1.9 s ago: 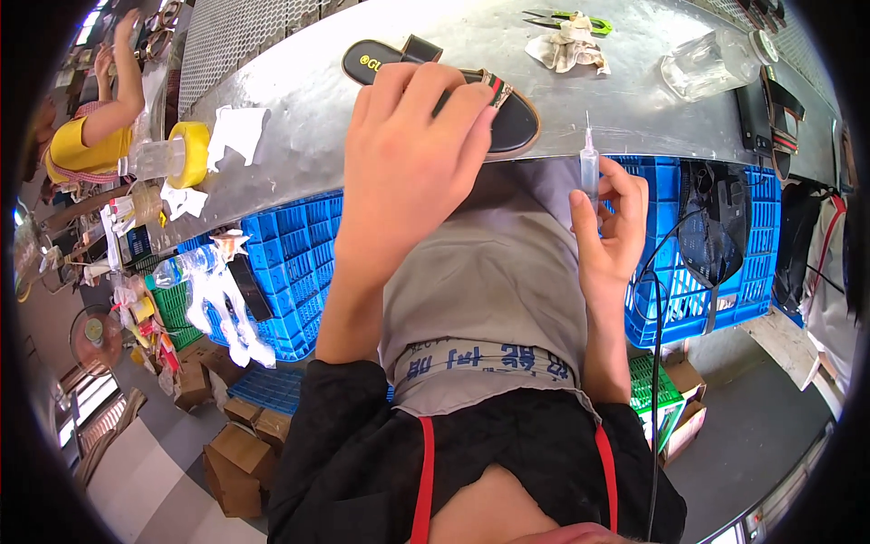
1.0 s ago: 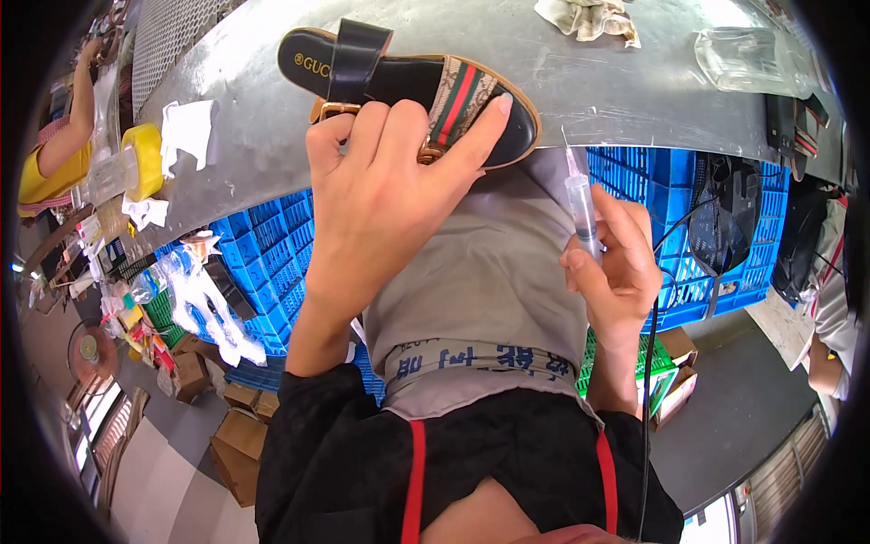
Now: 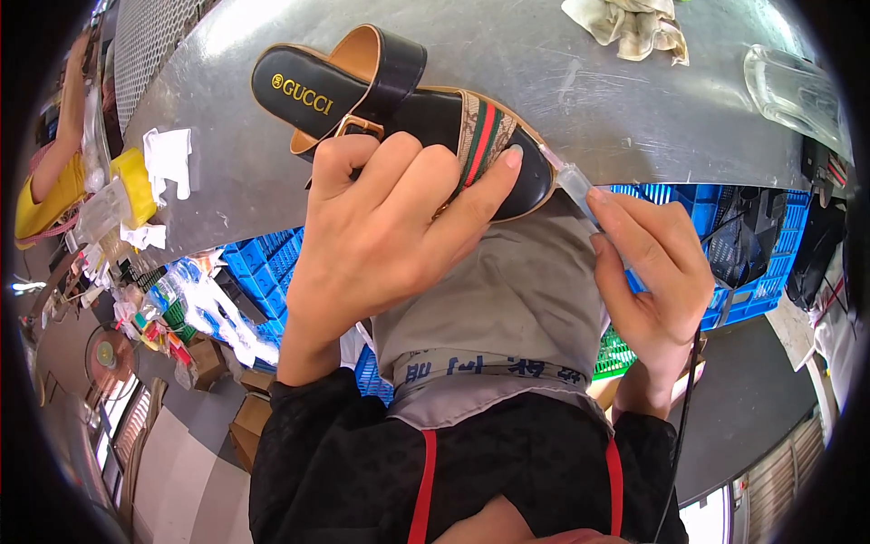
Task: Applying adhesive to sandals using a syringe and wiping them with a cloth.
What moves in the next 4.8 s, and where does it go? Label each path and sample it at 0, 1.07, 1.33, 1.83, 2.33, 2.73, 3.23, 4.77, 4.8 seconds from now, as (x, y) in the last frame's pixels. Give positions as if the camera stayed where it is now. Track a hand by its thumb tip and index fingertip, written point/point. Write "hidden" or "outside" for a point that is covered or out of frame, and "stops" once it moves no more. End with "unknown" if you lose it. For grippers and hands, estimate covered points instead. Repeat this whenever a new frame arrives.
clear syringe with pink needle: (585, 196) (578, 190) (575, 187) (573, 188) (573, 193) (574, 195) (578, 205) (579, 216) (579, 217)
right hand: (612, 242)/(601, 198) (608, 249)/(594, 196) (608, 245)/(594, 196) (598, 250)/(587, 196) (598, 257)/(589, 202) (613, 251)/(592, 209) (606, 263)/(596, 213) (604, 266)/(594, 224) (603, 266)/(593, 224)

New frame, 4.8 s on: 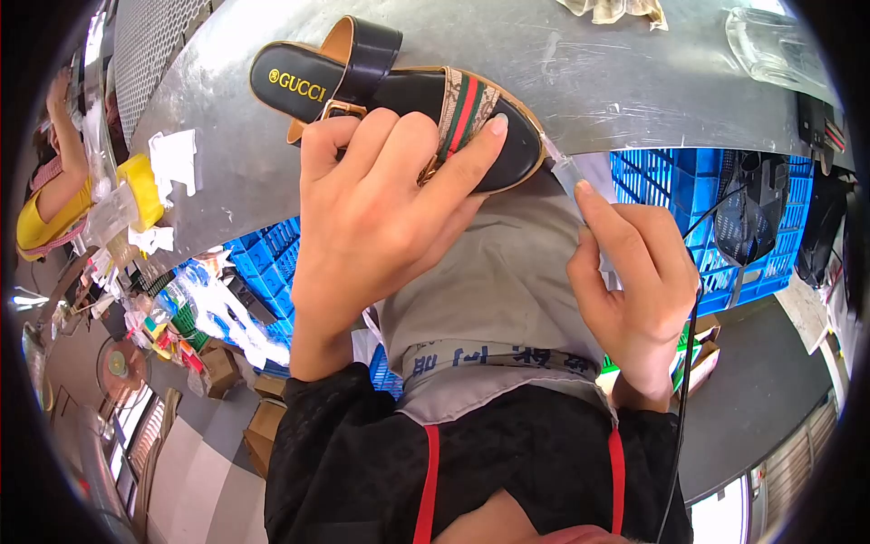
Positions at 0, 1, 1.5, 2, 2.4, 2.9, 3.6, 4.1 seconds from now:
clear syringe with pink needle: (574, 186) (574, 197) (571, 198) (563, 194) (559, 190) (559, 196) (565, 204) (567, 208)
left hand: (456, 198)/(502, 132) (458, 191)/(506, 128) (459, 187)/(503, 129) (458, 183)/(503, 125) (458, 182)/(500, 126) (463, 180)/(503, 125) stops
right hand: (604, 237)/(587, 189) (599, 248)/(589, 200) (591, 252)/(585, 204) (575, 249)/(575, 201) (566, 253)/(566, 203) (575, 257)/(567, 207) (576, 262)/(573, 220) (582, 262)/(578, 222)

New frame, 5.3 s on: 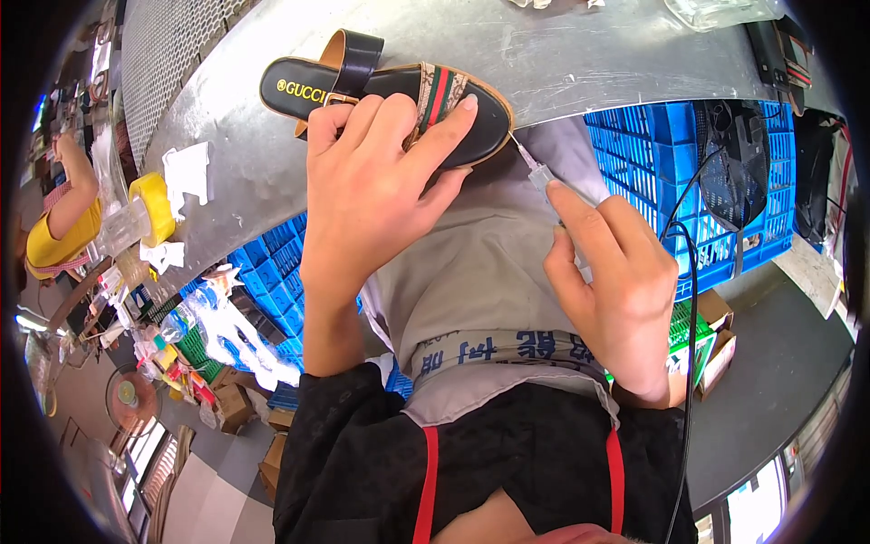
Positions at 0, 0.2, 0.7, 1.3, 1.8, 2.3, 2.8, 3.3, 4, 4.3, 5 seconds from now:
clear syringe with pink needle: (548, 186) (548, 186) (553, 183) (551, 182) (550, 182) (608, 156) (579, 68) (575, 66) (571, 63) stops
left hand: (450, 168)/(477, 109) (450, 168)/(477, 109) (450, 169)/(477, 109) (449, 169)/(476, 110) (448, 169)/(476, 108) (447, 159)/(480, 116) (445, 160)/(486, 124) (443, 156)/(483, 125) (445, 162)/(486, 115) stops
right hand: (579, 239)/(562, 194) (581, 239)/(562, 192) (581, 238)/(567, 187) (582, 232)/(566, 187) (580, 234)/(565, 186) (615, 195)/(623, 141) (596, 103)/(596, 67) unknown

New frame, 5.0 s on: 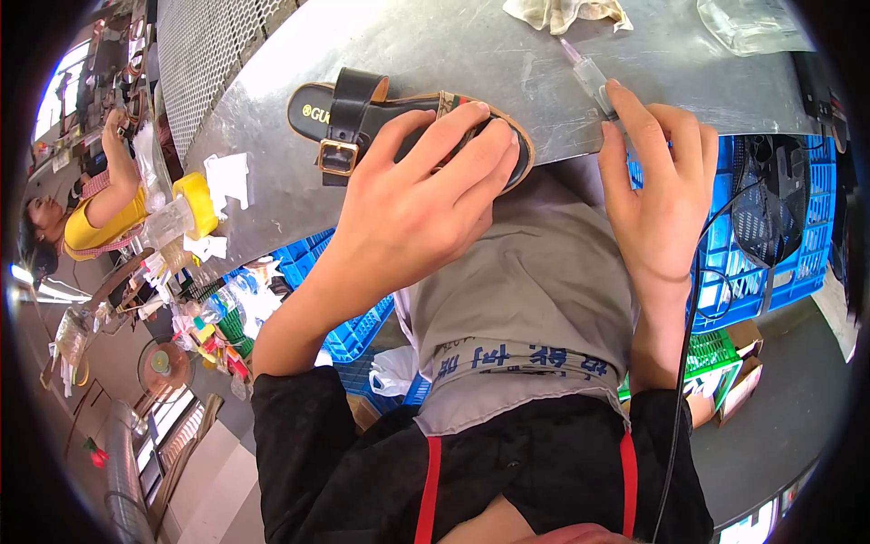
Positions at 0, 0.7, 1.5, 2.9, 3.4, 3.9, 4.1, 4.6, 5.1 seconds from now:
black Gucci sandal with striped strap: (408, 128) (407, 130) (398, 143) stops
clear syringe with pink needle: (597, 90) (602, 139) (635, 134) (581, 146) (564, 202) (559, 202) (560, 203) (563, 207) (568, 211)
left hand: (465, 184)/(505, 146) (472, 185)/(500, 164) (455, 215)/(467, 210) (454, 219)/(463, 213) (464, 223)/(462, 212) stops
right hand: (619, 133)/(612, 90) (625, 179)/(625, 137) (645, 177)/(658, 134) (612, 183)/(599, 140) (598, 234)/(581, 200) (591, 236)/(573, 199) (594, 236)/(575, 202) (597, 238)/(579, 204) (603, 242)/(584, 211)

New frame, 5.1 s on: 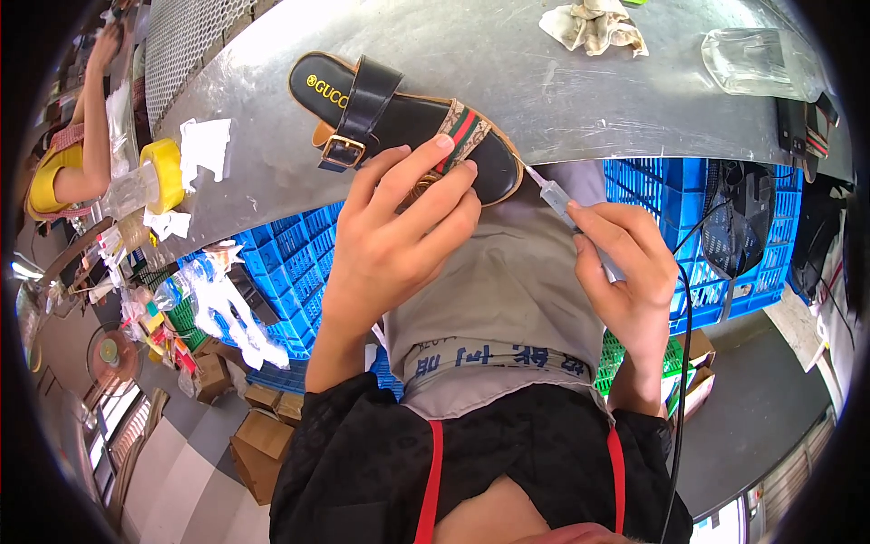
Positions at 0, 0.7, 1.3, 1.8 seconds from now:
clear syringe with pink needle: (565, 209) (605, 151) (586, 74) (586, 74)
left hand: (459, 211)/(462, 201) (440, 267)/(457, 270) (401, 262)/(413, 259) (384, 143)/(339, 159)
right hand: (591, 242)/(582, 210) (618, 192)/(627, 158) (581, 234)/(575, 221) (786, 388)/(779, 392)

